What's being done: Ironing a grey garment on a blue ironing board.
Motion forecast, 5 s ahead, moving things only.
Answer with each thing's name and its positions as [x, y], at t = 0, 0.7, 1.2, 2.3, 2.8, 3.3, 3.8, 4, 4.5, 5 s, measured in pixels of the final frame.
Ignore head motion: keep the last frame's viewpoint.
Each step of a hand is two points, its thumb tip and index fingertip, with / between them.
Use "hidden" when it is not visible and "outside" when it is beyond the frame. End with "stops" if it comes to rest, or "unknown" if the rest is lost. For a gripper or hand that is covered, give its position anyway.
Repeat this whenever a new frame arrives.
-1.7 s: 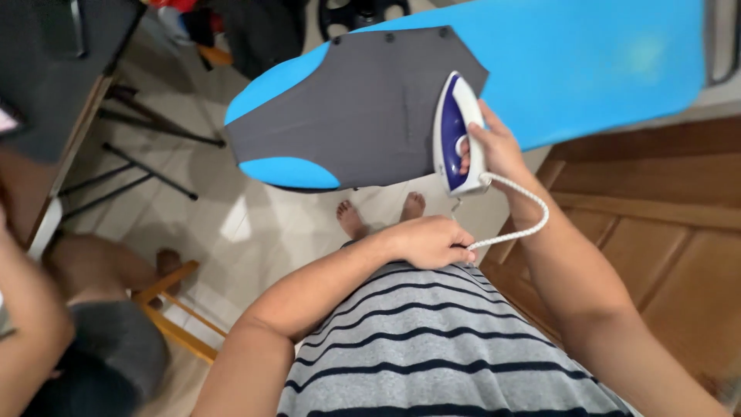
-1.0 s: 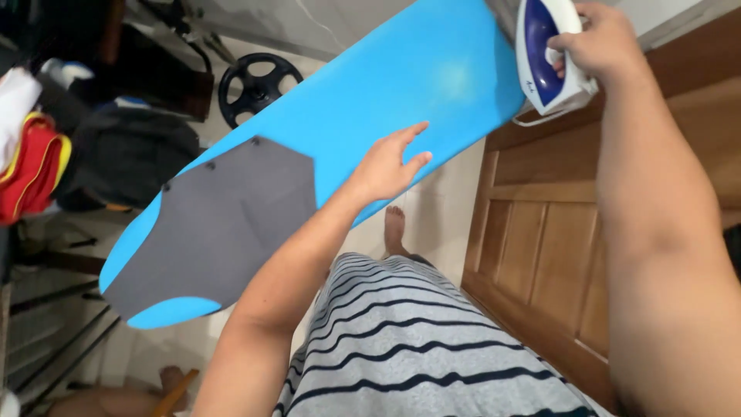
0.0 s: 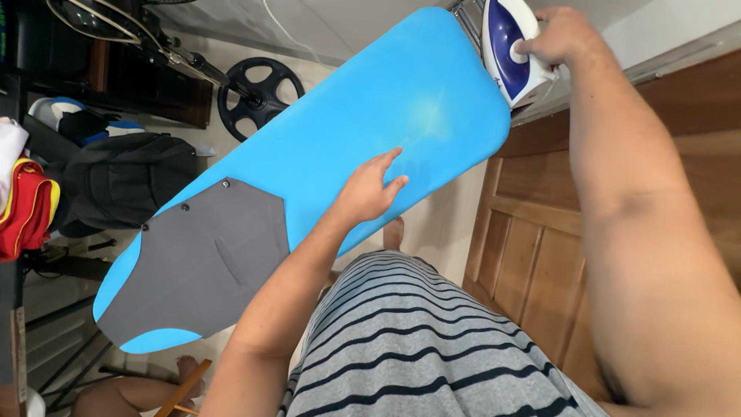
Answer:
grey buttoned vest: [199, 263] [199, 263] [199, 263] [216, 274] outside outside outside outside outside outside
left hand: [404, 180]/[398, 148] [369, 206]/[360, 176] [286, 229]/[275, 209] [152, 375]/[148, 379] outside outside outside outside outside outside
right hand: [518, 49]/[534, 16] [555, 22]/outside [349, 187]/[349, 167] [200, 400]/[203, 371] outside outside outside outside outside outside

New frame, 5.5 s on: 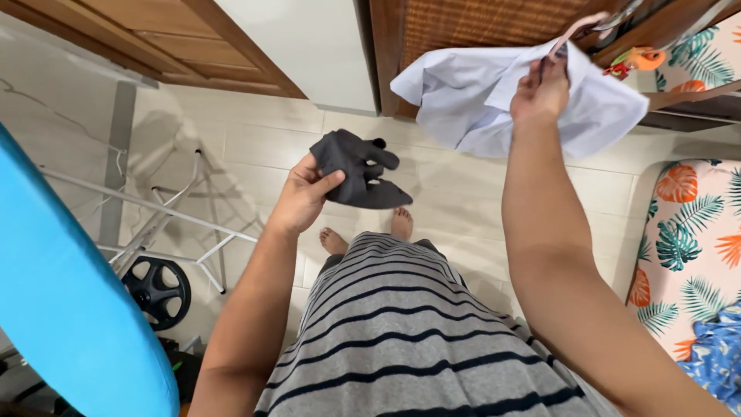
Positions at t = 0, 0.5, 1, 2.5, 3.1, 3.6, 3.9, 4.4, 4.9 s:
grey buttoned vest: [357, 170] [333, 152] [285, 146] [161, 179] [194, 177] [221, 150] [217, 163] [221, 141] [242, 133]
white shirt on a pink hanger: [515, 102] [514, 109] [417, 146] [264, 197] [264, 176] [270, 158] [246, 156] [253, 151] [287, 138]
left hand: [341, 174]/[341, 151] [312, 139]/[312, 113] [257, 132]/[241, 91] [145, 193]/[102, 153] [178, 244]/[189, 247] [241, 242]/[248, 230] [203, 207]/[200, 223] [120, 225]/[121, 220] [171, 199]/[169, 199]
right hand: [568, 57]/[555, 51] [529, 75]/[526, 75] [412, 160]/[413, 137] [248, 165]/[228, 152] [253, 99]/[244, 90] [242, 71]/[236, 68] [225, 82]/[219, 80] [249, 52]/[244, 55] [286, 28]/[285, 29]

